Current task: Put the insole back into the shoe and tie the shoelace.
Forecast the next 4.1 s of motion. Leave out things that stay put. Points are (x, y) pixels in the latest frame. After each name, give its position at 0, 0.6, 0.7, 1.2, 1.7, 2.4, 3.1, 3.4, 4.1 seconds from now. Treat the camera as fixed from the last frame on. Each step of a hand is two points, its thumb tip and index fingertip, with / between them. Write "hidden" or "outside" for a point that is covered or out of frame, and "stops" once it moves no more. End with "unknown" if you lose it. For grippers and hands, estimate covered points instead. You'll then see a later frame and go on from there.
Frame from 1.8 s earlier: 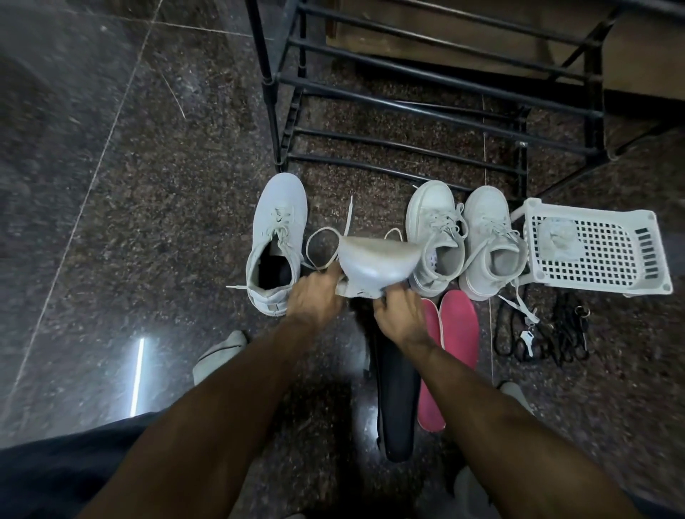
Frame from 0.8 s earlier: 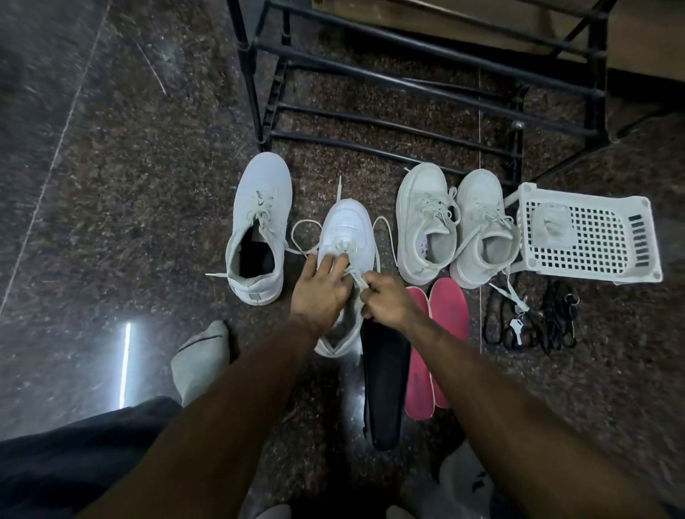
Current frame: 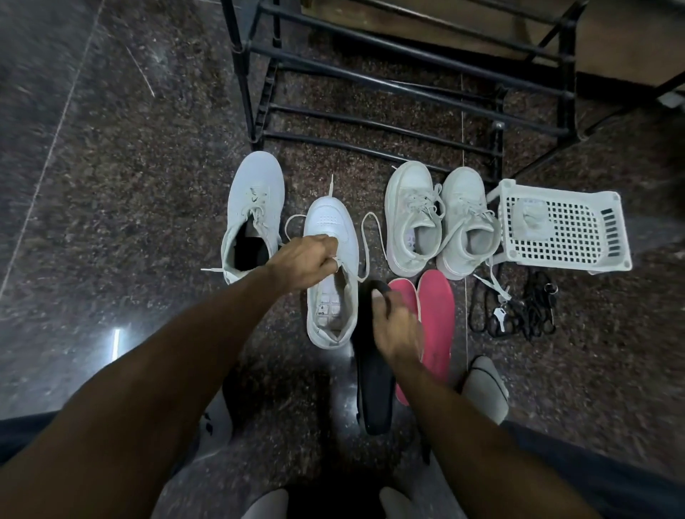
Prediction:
black insole: (374, 358) (376, 349) (380, 338) (352, 356) (340, 363) (338, 326) (339, 315) stops
left hand: (332, 259)/(325, 257) (332, 263)/(325, 263) (332, 262)/(325, 262) (332, 266)/(326, 266) (333, 266)/(328, 266) (333, 270)/(329, 271) (336, 274)/(331, 275) stops
right hand: (376, 296)/(381, 299) (349, 358)/(401, 318) (355, 348)/(407, 318) (337, 377)/(363, 319) (320, 339)/(352, 302) (321, 338)/(348, 332) (341, 318)/(347, 317) (343, 305)/(344, 297) (355, 316)/(349, 304)

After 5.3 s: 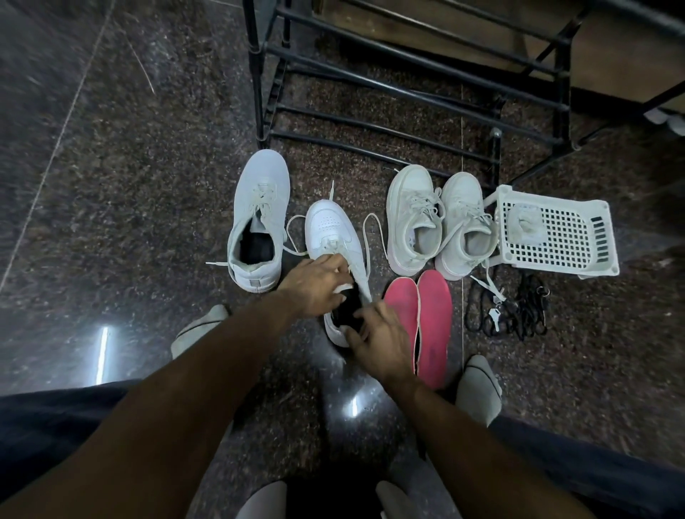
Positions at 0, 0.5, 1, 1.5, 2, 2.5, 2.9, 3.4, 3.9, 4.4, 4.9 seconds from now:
white sneaker: (338, 268) (339, 265) (331, 212) (333, 201) (331, 213) stops
black insole: (346, 312) (342, 299) (329, 243) (329, 237) (328, 240) stops
off-white sneaker: (414, 219) (414, 219) (414, 219) (415, 217) (413, 235) (338, 366) (338, 361) (368, 308) (346, 320) (360, 323) (356, 299)
left hand: (342, 298)/(350, 281) (327, 273)/(319, 262) (311, 231)/(315, 213) (347, 270)/(351, 263) (360, 250)/(366, 250) (336, 361)/(333, 351) (338, 382)/(315, 361) (338, 350)/(344, 358) (327, 357)/(323, 339) (333, 349)/(333, 330) (338, 340)/(332, 327)
right hand: (347, 326)/(356, 318) (363, 299)/(366, 299) (363, 262)/(354, 249) (419, 259)/(416, 242) (424, 246)/(417, 233) (329, 434)/(330, 416) (344, 386)/(360, 376) (376, 353)/(391, 340) (376, 354)/(380, 342) (370, 360)/(376, 332) (376, 332)/(370, 322)

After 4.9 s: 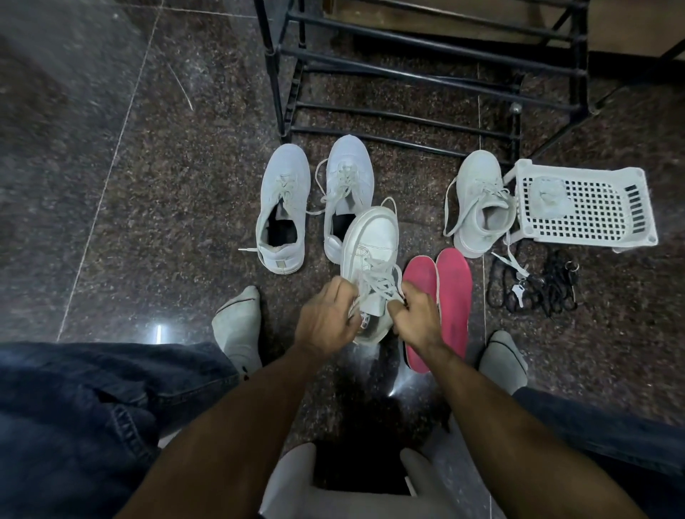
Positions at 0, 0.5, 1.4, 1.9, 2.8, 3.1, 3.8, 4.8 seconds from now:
off-white sneaker: (371, 274) (362, 324) (363, 323) (364, 323) (359, 331) (362, 326) stops
pink insole: (420, 300) (420, 300) (422, 308) (417, 308) (417, 368) (433, 391) (403, 359) (391, 362)
left hand: (356, 312)/(350, 299) (359, 365)/(358, 348) (368, 318)/(357, 314) (368, 317)/(361, 320) (369, 318)/(362, 323) (373, 317)/(367, 320) (372, 317)/(368, 321) (374, 319)/(369, 326)
right hand: (391, 303)/(387, 296) (380, 335)/(384, 334) (402, 316)/(407, 334) (398, 325)/(441, 300) (418, 403)/(424, 336) (416, 409)/(427, 360) (377, 345)/(395, 340) (403, 359)/(407, 366)

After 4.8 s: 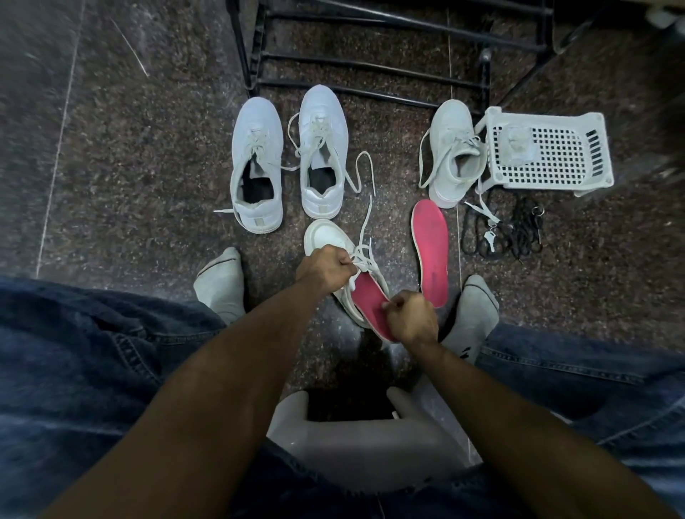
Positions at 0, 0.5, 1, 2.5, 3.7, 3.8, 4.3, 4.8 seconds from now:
off-white sneaker: (345, 273) (342, 271) (344, 271) (384, 293) (390, 152) stops
off-white sneaker: (456, 153) (456, 153) (456, 153) (456, 153) (455, 151) (461, 148) (371, 288) (371, 262)
pink insole: (374, 306) (363, 295) (362, 293) (400, 310) (390, 169) stops
left hand: (356, 267)/(351, 274) (354, 268)/(350, 272) (355, 267)/(350, 273) (372, 268)/(358, 285) (370, 222)/(370, 225) (366, 220)/(367, 223) (361, 232)/(352, 245) (366, 289)/(366, 284)
right hand: (385, 302)/(389, 309) (371, 281)/(373, 282) (373, 309)/(372, 305) (406, 271)/(411, 277) (471, 149)/(472, 141) (484, 124)/(485, 117) (356, 300)/(361, 291) (395, 332)/(383, 317)

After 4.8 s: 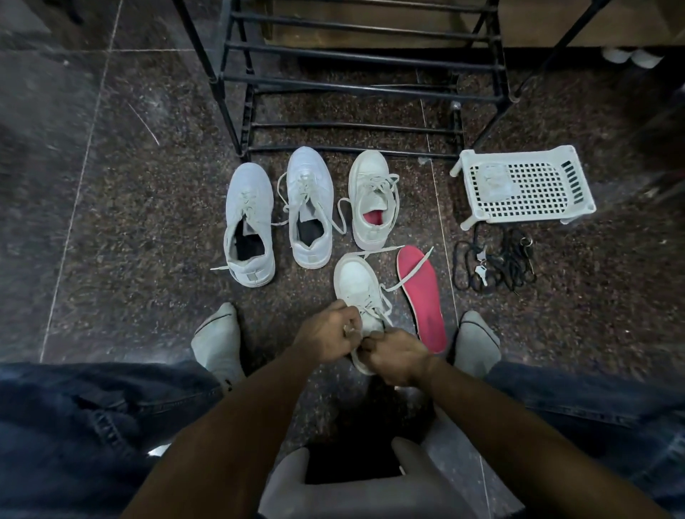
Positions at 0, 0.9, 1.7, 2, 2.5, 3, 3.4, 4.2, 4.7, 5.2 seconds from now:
off-white sneaker: (361, 308) (350, 314) (354, 294) (370, 288) (353, 310) (352, 303) (343, 304) stops
pink insole: (422, 299) (422, 299) (422, 299) (422, 299) (422, 299) (422, 299) (422, 299) (415, 296) (435, 294) (402, 341)
left hand: (357, 336)/(357, 331) (341, 343)/(340, 344) (333, 331)/(329, 329) (339, 320)/(340, 299) (341, 315)/(330, 315) (346, 330)/(341, 324) (348, 302)/(338, 306) (348, 306)/(339, 312) (346, 310)/(341, 316) (347, 311)/(343, 317)
right hand: (391, 379)/(377, 364) (360, 328)/(368, 323) (371, 327)/(370, 311) (382, 324)/(383, 321) (368, 307)/(382, 318) (366, 310)/(377, 316) (360, 312)/(380, 326) (397, 291)/(416, 298) (418, 289)/(447, 290) (397, 350)/(396, 328)

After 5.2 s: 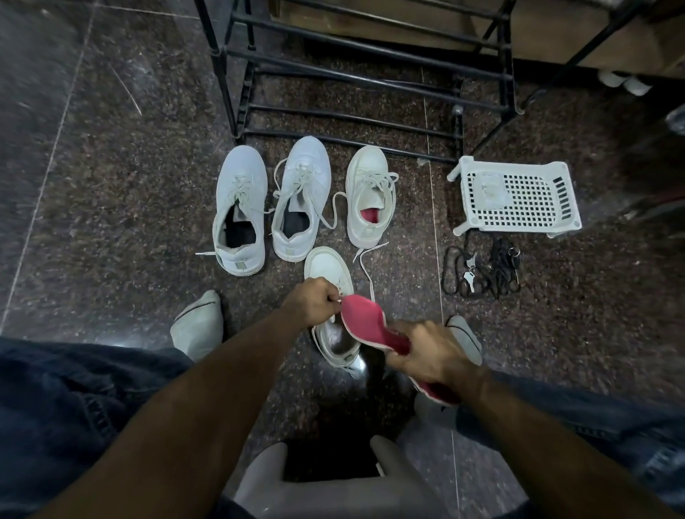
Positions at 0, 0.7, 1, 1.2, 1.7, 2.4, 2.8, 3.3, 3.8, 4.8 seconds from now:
off-white sneaker: (333, 305) (331, 299) (333, 303) (330, 303) (334, 305) (333, 304) (332, 304) (333, 304) (332, 301) (344, 314)
pink insole: (394, 342) (342, 357) (349, 351) (343, 340) (344, 332) (341, 329) (338, 325) (338, 322) (338, 322) (341, 350)
left hand: (337, 308)/(333, 314) (338, 309)/(336, 311) (339, 308)/(339, 311) (340, 309)/(339, 312) (341, 307)/(340, 310) (340, 308)/(338, 311) (341, 307)/(338, 310) (341, 309)/(340, 310) (341, 308)/(337, 313) (338, 325)/(329, 303)
right hand: (387, 351)/(387, 329) (325, 341)/(353, 320) (354, 343)/(361, 354) (354, 321)/(355, 326) (352, 335)/(358, 345) (358, 363)/(343, 346) (349, 356)/(352, 354) (347, 358)/(340, 360) (337, 363)/(340, 355) (348, 334)/(348, 338)

